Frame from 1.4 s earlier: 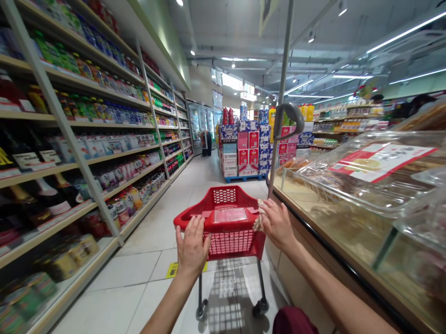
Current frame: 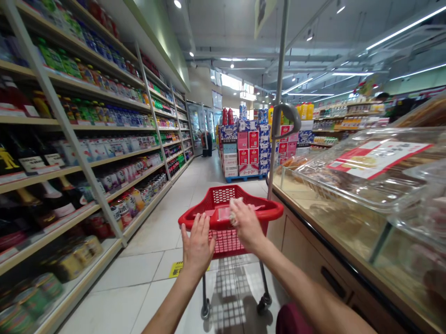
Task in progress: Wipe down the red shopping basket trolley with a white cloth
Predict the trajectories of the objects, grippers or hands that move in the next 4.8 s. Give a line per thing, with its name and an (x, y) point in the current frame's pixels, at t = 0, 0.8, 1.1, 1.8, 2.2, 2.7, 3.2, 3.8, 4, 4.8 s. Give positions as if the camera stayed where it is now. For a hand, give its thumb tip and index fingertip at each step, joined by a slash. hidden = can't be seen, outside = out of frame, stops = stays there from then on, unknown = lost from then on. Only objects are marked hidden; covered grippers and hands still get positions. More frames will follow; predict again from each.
red shopping basket trolley: (225, 223) (228, 224) (228, 222) (233, 222) (235, 221) (238, 218) (230, 219) (230, 221) (227, 220) (219, 223)
white cloth: (234, 212) (225, 218) (236, 211) (245, 207) (256, 205) (248, 213) (259, 208) (261, 211) (245, 215) (234, 210)
left hand: (210, 234)/(210, 216) (216, 239)/(214, 219) (210, 238)/(206, 220) (211, 236)/(206, 218) (210, 234)/(206, 215) (215, 231)/(214, 216) (211, 228)/(207, 212) (217, 240)/(215, 220) (221, 242)/(218, 221) (204, 238)/(201, 223)
right hand: (241, 216)/(234, 204) (237, 223)/(228, 209) (238, 215)/(233, 202) (245, 215)/(240, 201) (258, 211)/(251, 199) (258, 220)/(248, 207) (259, 212)/(251, 206) (261, 218)/(254, 205) (254, 223)/(246, 209) (239, 221)/(230, 208)

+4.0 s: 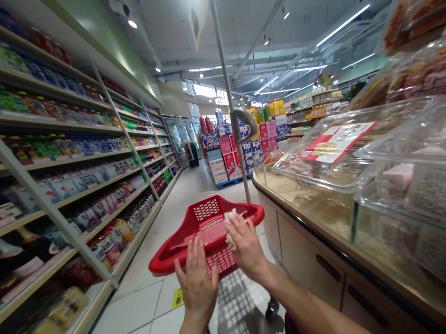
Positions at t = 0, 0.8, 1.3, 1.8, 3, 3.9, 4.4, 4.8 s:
red shopping basket trolley: (212, 236) (205, 240) (204, 236) (202, 246) (209, 254) (214, 266) stops
white cloth: (230, 225) (218, 223) (231, 216) (229, 229) (261, 208) (274, 228) (259, 232) (246, 235)
left hand: (210, 260)/(201, 240) (191, 261)/(186, 245) (217, 261)/(208, 241) (229, 261)/(223, 236) (219, 279)/(216, 252) (221, 285)/(216, 257) (214, 298)/(212, 267) (199, 303)/(198, 271)
right hand: (240, 231)/(230, 219) (226, 233)/(214, 221) (234, 231)/(224, 220) (244, 234)/(231, 222) (260, 222)/(252, 213) (279, 245)/(270, 232) (271, 250)/(259, 240) (256, 251)/(244, 244)

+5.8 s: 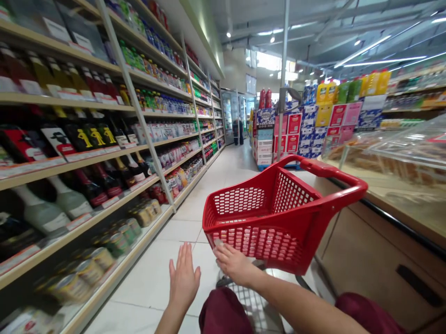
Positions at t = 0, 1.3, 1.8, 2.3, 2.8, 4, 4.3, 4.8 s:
red shopping basket trolley: (265, 223) (266, 217) (266, 217) (268, 216) (265, 216) (266, 218) (267, 215) (264, 213)
white cloth: (219, 246) (279, 220) (305, 236) (334, 184) (304, 197) (269, 212) (274, 210) (272, 206)
left hand: (191, 264)/(191, 244) (247, 241)/(249, 219) (250, 240)/(252, 218) (248, 240)/(249, 219) (249, 243)/(249, 219) (246, 246)/(246, 222) (239, 245)/(240, 224) (281, 218)/(281, 203)
right hand: (218, 264)/(214, 257) (284, 243)/(275, 231) (310, 239)/(299, 229) (332, 193)/(324, 183) (308, 205)/(301, 196) (273, 217)/(265, 210) (278, 212)/(272, 202) (300, 219)/(295, 198)

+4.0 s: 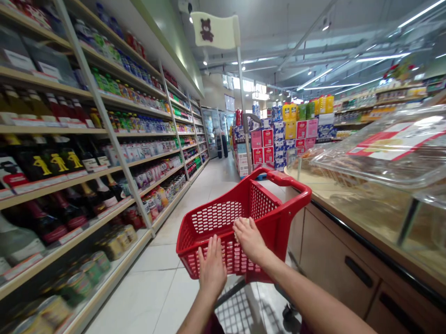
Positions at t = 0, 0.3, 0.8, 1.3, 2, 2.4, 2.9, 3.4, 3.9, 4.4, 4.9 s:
white cloth: (238, 226) (242, 224) (241, 220) (219, 229) (207, 234) (213, 232) (205, 235) (221, 229) (240, 225) (225, 231) (205, 236)
left hand: (217, 264)/(218, 239) (211, 264)/(212, 241) (249, 230)/(249, 216) (215, 243)/(224, 229) (203, 249)/(206, 232) (200, 245)/(210, 232) (200, 248)/(208, 231) (220, 239)/(229, 222) (230, 242)/(238, 226) (212, 249)/(221, 232) (202, 251)/(210, 233)
right hand: (241, 231)/(235, 224) (245, 225)/(241, 216) (264, 229)/(260, 210) (266, 220)/(263, 211) (273, 218)/(271, 208) (277, 218)/(271, 210) (283, 210)/(282, 203) (288, 211)/(283, 206) (287, 214)/(284, 209) stops

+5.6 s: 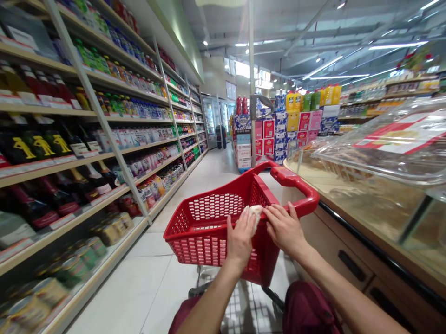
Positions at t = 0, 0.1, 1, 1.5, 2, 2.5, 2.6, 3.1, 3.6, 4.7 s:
white cloth: (255, 215) (232, 220) (209, 224) (214, 226) (193, 228) (209, 226) (236, 223) (234, 219) (257, 210) (196, 229)
left hand: (241, 232)/(250, 217) (231, 232)/(239, 216) (208, 237)/(215, 220) (196, 244)/(207, 228) (191, 243)/(198, 226) (207, 242)/(215, 225) (220, 242)/(230, 228) (229, 233)/(241, 218) (255, 221)/(264, 208) (190, 244)/(199, 229)
right hand: (268, 220)/(261, 211) (268, 221)/(262, 211) (271, 219)/(265, 210) (272, 220)/(266, 211) (273, 220)/(266, 211) (274, 220)/(267, 211) (274, 220)/(267, 211) (285, 211)/(281, 198) (305, 202)/(303, 187) (262, 213)/(259, 207)

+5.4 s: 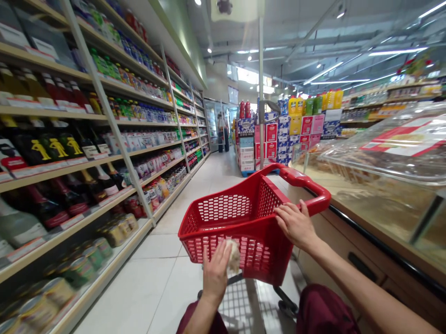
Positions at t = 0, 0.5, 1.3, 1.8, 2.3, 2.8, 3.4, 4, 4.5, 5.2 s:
red shopping basket trolley: (240, 226) (245, 224) (236, 223) (240, 225) (241, 223) (245, 224) (248, 222) (251, 222) stops
white cloth: (233, 255) (253, 225) (247, 216) (264, 230) (284, 235) (314, 194) (285, 205) (280, 209) (288, 203) (308, 196)
left hand: (223, 256)/(232, 242) (245, 246)/(254, 235) (218, 243)/(222, 219) (221, 246)/(226, 221) (224, 245)/(229, 221) (227, 245)/(232, 221) (231, 246)/(234, 222) (238, 247)/(241, 222) stops
right hand: (279, 215)/(275, 210) (282, 212)/(276, 209) (257, 226)/(246, 217) (268, 239)/(258, 233) (299, 239)/(285, 232) (312, 197)/(309, 202) (285, 211)/(279, 204) (297, 210)/(285, 206) (297, 215)/(285, 209) (316, 205)/(304, 192)

